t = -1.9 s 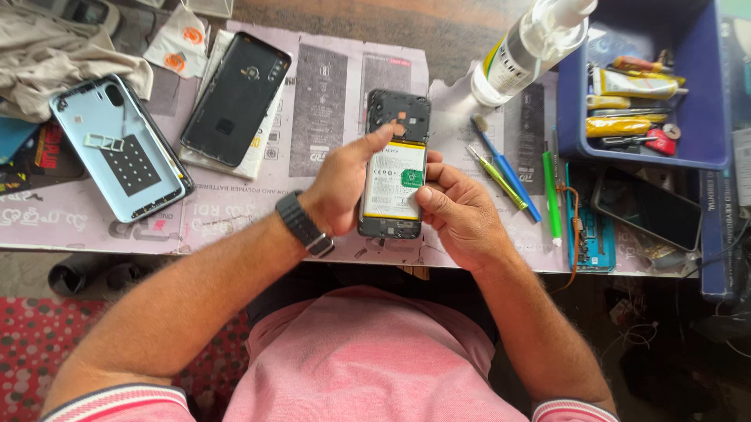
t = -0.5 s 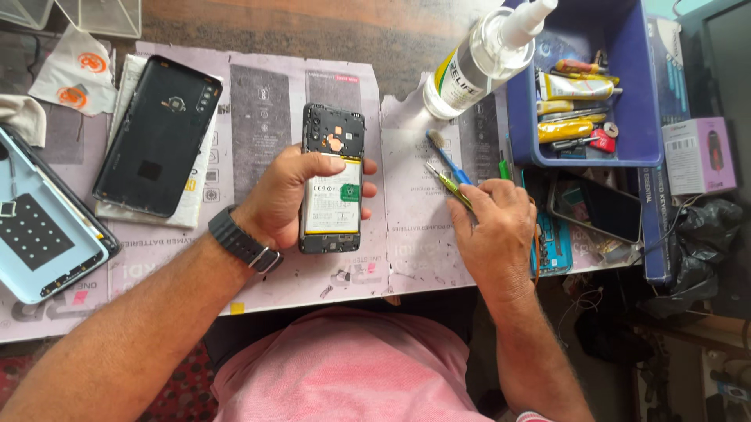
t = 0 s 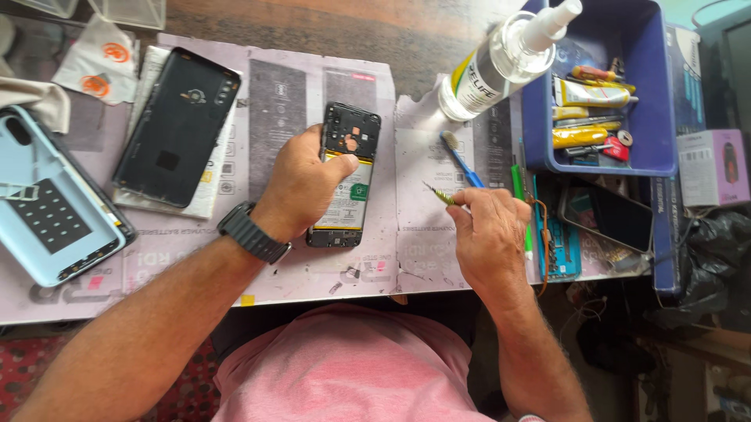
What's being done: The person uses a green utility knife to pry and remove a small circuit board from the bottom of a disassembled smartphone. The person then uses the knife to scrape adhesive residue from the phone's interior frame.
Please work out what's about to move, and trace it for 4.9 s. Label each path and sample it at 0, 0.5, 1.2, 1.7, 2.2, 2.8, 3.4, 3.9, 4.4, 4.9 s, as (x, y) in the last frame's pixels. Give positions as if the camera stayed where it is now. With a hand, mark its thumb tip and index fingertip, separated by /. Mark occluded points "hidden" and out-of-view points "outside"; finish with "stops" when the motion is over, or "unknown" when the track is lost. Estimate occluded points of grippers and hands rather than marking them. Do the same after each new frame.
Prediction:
opened smartphone with exposed battery: (344, 175) (342, 186) (341, 205) (341, 205) (341, 205) (341, 205) (341, 205) (341, 205) (341, 205) (387, 204)
yellow-green precision screwdriver: (453, 203) (439, 210) (444, 176) (359, 220) (573, 219) hidden hidden (645, 324) (402, 242) (435, 199)
left hand: (353, 158)/(357, 145) (357, 170)/(317, 145) (331, 188)/(302, 169) (334, 190)/(295, 156) (329, 186)/(313, 159) (319, 171)/(305, 157) (342, 159)/(330, 146) (323, 209)/(308, 183) (343, 249)/(320, 203) (358, 250)/(338, 200)
right hand: (448, 209)/(456, 200) (437, 213)/(446, 204) (441, 175)/(422, 186) (346, 224)/(356, 209) (456, 187)/(460, 177) (560, 212)/(570, 197) (545, 221)/(563, 205) (472, 248)/(493, 214) (373, 243)/(388, 204) (393, 206)/(383, 191)

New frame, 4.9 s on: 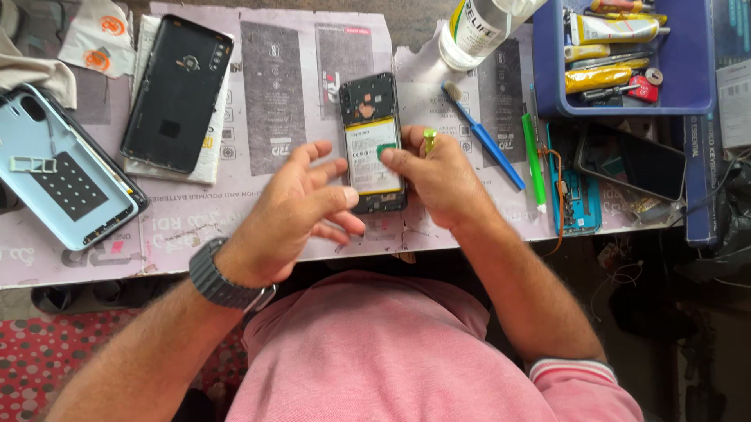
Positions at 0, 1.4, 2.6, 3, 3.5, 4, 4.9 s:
opened smartphone with exposed battery: (373, 144) (322, 94) (321, 90) (321, 96) stops
yellow-green precision screwdriver: (427, 142) (401, 173) (388, 168) (378, 167) (355, 165) (362, 170) (334, 171)
left hand: (346, 193)/(328, 149) (344, 110)/(380, 108) (337, 113)/(368, 98) stops
right hand: (384, 153)/(375, 139) (399, 186)/(407, 158) (393, 177)/(416, 140) (387, 174)/(406, 142) (358, 185)/(367, 151) (364, 181)/(391, 154) (355, 191)/(353, 182)

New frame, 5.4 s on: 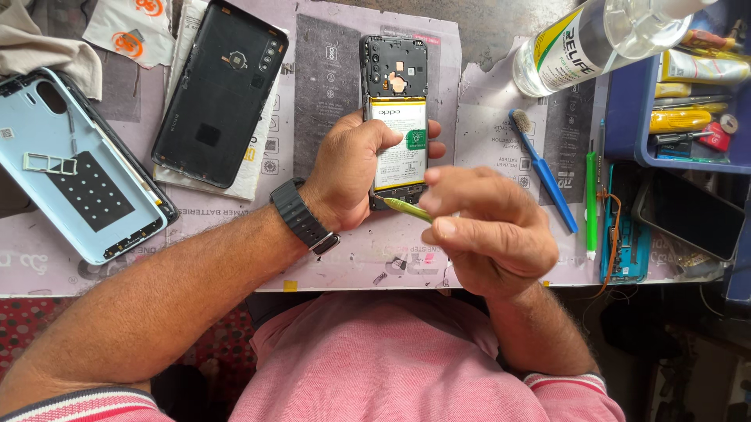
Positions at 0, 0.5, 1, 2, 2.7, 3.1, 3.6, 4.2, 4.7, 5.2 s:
opened smartphone with exposed battery: (395, 123) (398, 124) (397, 122) (398, 123) (401, 122) (379, 124) (361, 143) stops
yellow-green precision screwdriver: (421, 215) (425, 212) (421, 210) (425, 211) (440, 201) (469, 205) (500, 204) (531, 199) (423, 210) (393, 196)
left hand: (392, 130)/(423, 111) (394, 130)/(425, 113) (391, 132)/(421, 111) (393, 130)/(424, 111) (397, 125)/(426, 115) (376, 119)/(378, 130) (366, 139)/(324, 92) (456, 221)/(443, 217) (351, 189)/(354, 175) (350, 200)/(350, 179)
right hand: (422, 233)/(435, 227) (429, 237)/(448, 215) (434, 224)/(441, 217) (425, 235)/(447, 212) (459, 213)/(482, 194) (482, 212)/(509, 188) (512, 207)/(548, 186) (546, 201)/(587, 178) (429, 218)/(459, 197) (408, 204)/(432, 178)

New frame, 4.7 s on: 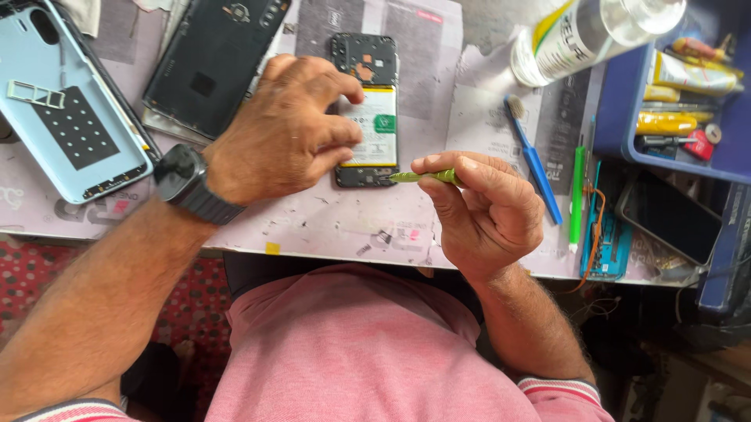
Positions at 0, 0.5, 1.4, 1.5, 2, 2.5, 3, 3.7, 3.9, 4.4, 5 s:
yellow-green precision screwdriver: (425, 177) (394, 163) (362, 173) (357, 174) (370, 166) (374, 164) (376, 171) (377, 172) (378, 172) (389, 171) (480, 172)
left hand: (350, 158)/(354, 144) (348, 169)/(350, 148) (350, 178)/(348, 151) (348, 179)/(345, 151) (347, 180)/(348, 150) (348, 176)/(345, 152) (354, 185)/(349, 158) (355, 190)/(361, 160) (354, 190)/(360, 160) (355, 186)/(358, 164) (398, 192)/(395, 189)
right hand: (429, 188)/(462, 163) (407, 174)/(436, 144) (370, 187)/(367, 176) (351, 211)/(359, 186) (376, 176)/(380, 162) (381, 177)/(383, 160) (384, 184)/(383, 170) (389, 190)/(392, 171) (385, 182)/(390, 166) (399, 176)/(412, 159) (500, 182)/(538, 161)

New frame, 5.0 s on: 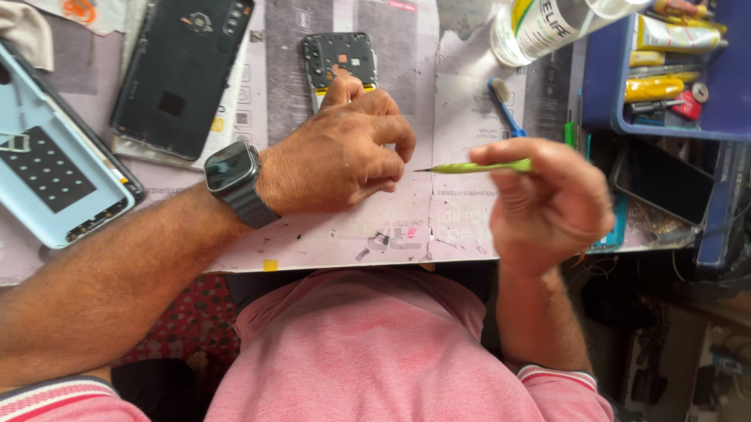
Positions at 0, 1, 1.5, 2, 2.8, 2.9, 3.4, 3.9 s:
yellow-green precision screwdriver: (475, 168) (404, 178) (409, 182) (409, 181) (381, 196) (382, 200) (385, 185) (377, 182)
left hand: (392, 192)/(389, 189) (349, 195)/(356, 155) stops
right hand: (496, 176)/(534, 151) (415, 184)/(441, 160) (416, 189)/(441, 166) (418, 189)/(447, 164) (383, 214)/(387, 201) (386, 221)/(389, 212) (384, 196)/(399, 176) (391, 188)/(392, 177)

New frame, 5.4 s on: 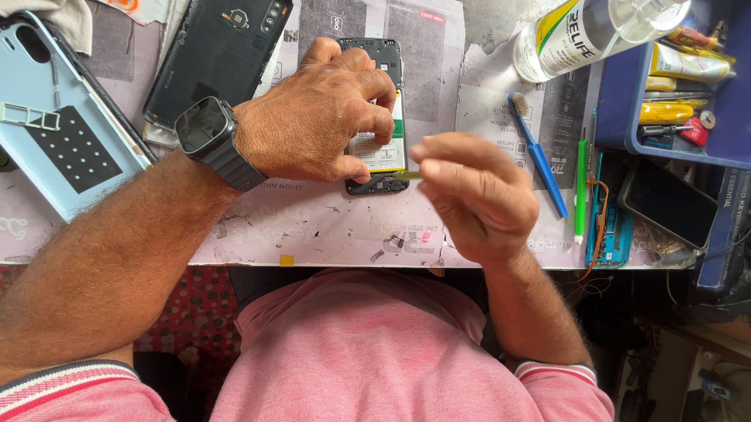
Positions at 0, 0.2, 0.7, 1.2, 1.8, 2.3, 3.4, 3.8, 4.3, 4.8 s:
yellow-green precision screwdriver: (412, 175) (414, 176) (416, 178) (422, 170) (471, 174) (463, 181) (496, 181) (442, 196) (409, 187) (409, 187)
left hand: (361, 189)/(376, 150) (362, 189)/(376, 151) (361, 190)/(373, 153) (363, 185)/(373, 151) (404, 195)/(396, 186) (371, 149)/(385, 133) (432, 190)/(428, 183) (363, 168)/(375, 146) (357, 183)/(371, 136) (356, 182)/(375, 133)
right hand: (418, 186)/(427, 166) (420, 186)/(430, 169) (422, 181)/(429, 168) (430, 171)/(441, 153) (491, 178)/(523, 158) (471, 185)/(497, 164) (508, 189)/(539, 168) (442, 202)/(481, 177) (413, 194)/(442, 171) (416, 194)/(445, 171)

